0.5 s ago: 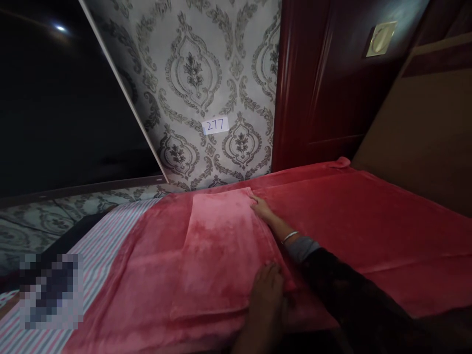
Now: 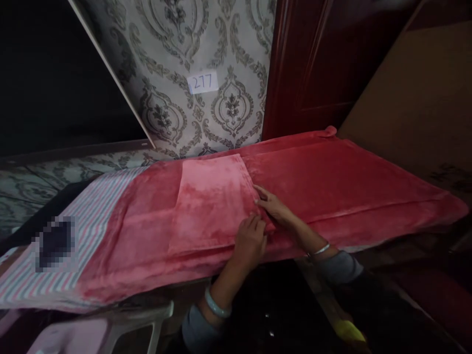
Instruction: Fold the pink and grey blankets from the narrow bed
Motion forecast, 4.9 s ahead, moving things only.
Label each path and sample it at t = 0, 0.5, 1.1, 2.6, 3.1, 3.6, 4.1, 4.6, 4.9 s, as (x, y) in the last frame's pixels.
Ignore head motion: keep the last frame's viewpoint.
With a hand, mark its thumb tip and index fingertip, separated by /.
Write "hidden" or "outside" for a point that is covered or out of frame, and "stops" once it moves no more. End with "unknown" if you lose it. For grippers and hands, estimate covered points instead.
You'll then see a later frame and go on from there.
left hand: (261, 233)/(267, 226) (237, 242)/(238, 230) (211, 239)/(216, 231) (219, 238)/(220, 236) (214, 229)/(217, 232) (221, 228)/(226, 221) (258, 242)/(254, 221) (220, 207)/(219, 193) (209, 193)/(208, 187)
right hand: (253, 200)/(249, 183) (263, 218)/(256, 206) (268, 223)/(258, 218) (262, 229)/(254, 226) (259, 218)/(269, 228) (256, 214)/(265, 223) (263, 215)/(254, 214) (261, 220)/(251, 217) (262, 220)/(252, 218)

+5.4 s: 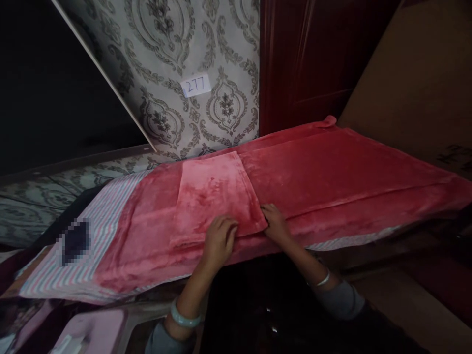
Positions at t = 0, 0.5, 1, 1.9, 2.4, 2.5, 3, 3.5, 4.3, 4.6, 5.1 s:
left hand: (234, 228)/(240, 227) (252, 219)/(251, 209) (240, 200)/(244, 199) (243, 220)/(249, 209) (204, 223)/(210, 219) (201, 227)/(209, 222) (200, 234)/(207, 223) (206, 230)/(214, 227) (230, 224)/(230, 203) (241, 237)/(239, 217) (243, 236)/(240, 216)
right hand: (259, 219)/(250, 217) (259, 212)/(250, 213) (261, 209)/(250, 212) (253, 203)/(262, 215) (254, 206)/(266, 216) (255, 206)/(265, 216) (256, 208)/(265, 215) (257, 208)/(265, 215) (250, 213)/(247, 195) (248, 231)/(242, 215) (250, 228)/(244, 214)

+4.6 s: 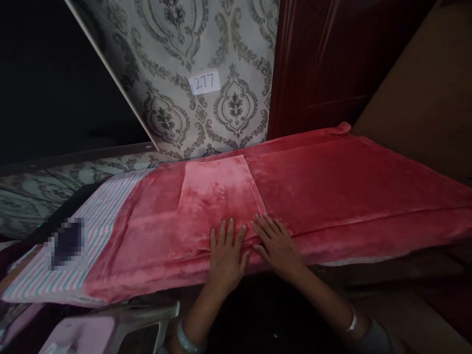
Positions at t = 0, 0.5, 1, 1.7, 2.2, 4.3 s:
left hand: (246, 250)/(245, 228) (248, 250)/(246, 227) (236, 244)/(237, 224) (205, 234)/(204, 218) (203, 232)/(202, 217) unknown
right hand: (254, 244)/(248, 225) (256, 241)/(251, 225) (235, 213)/(234, 194) (237, 221)/(238, 204) (252, 212)/(251, 194) (245, 197)/(241, 177)

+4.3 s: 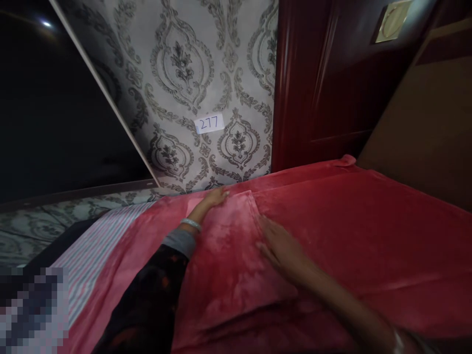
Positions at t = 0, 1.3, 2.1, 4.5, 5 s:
pink fleece blanket: (295, 236) (297, 235) (297, 235) (261, 250) (268, 253)
right hand: (256, 245)/(250, 219) (240, 231)/(243, 214) (252, 296)/(247, 265) (211, 329)/(202, 293) (223, 325)/(207, 288)

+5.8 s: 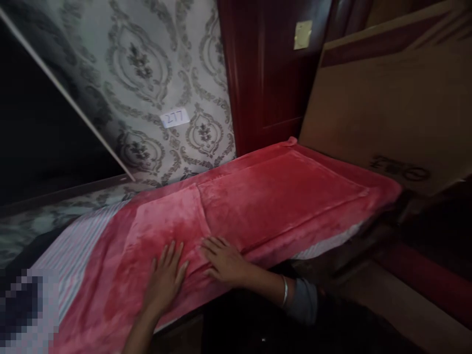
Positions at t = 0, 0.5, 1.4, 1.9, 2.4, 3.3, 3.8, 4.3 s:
pink fleece blanket: (229, 218) (229, 205) (239, 203) (244, 202) (241, 211) (217, 218) (212, 223) (216, 216)
left hand: (183, 262)/(182, 245) (195, 246)/(197, 225) (240, 197)/(239, 190) (261, 185)/(259, 177) (250, 164)/(250, 171) unknown
right hand: (203, 272)/(199, 247) (335, 191)/(343, 182) unknown

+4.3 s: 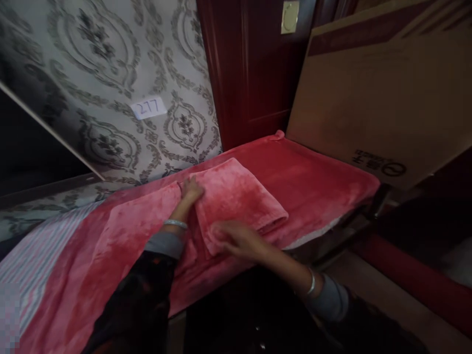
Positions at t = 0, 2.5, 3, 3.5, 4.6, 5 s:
right hand: (222, 242)/(214, 228) (284, 206)/(277, 194) (238, 166)/(238, 162) (227, 163)/(229, 166) (226, 183)/(226, 173) (227, 182)/(227, 174)

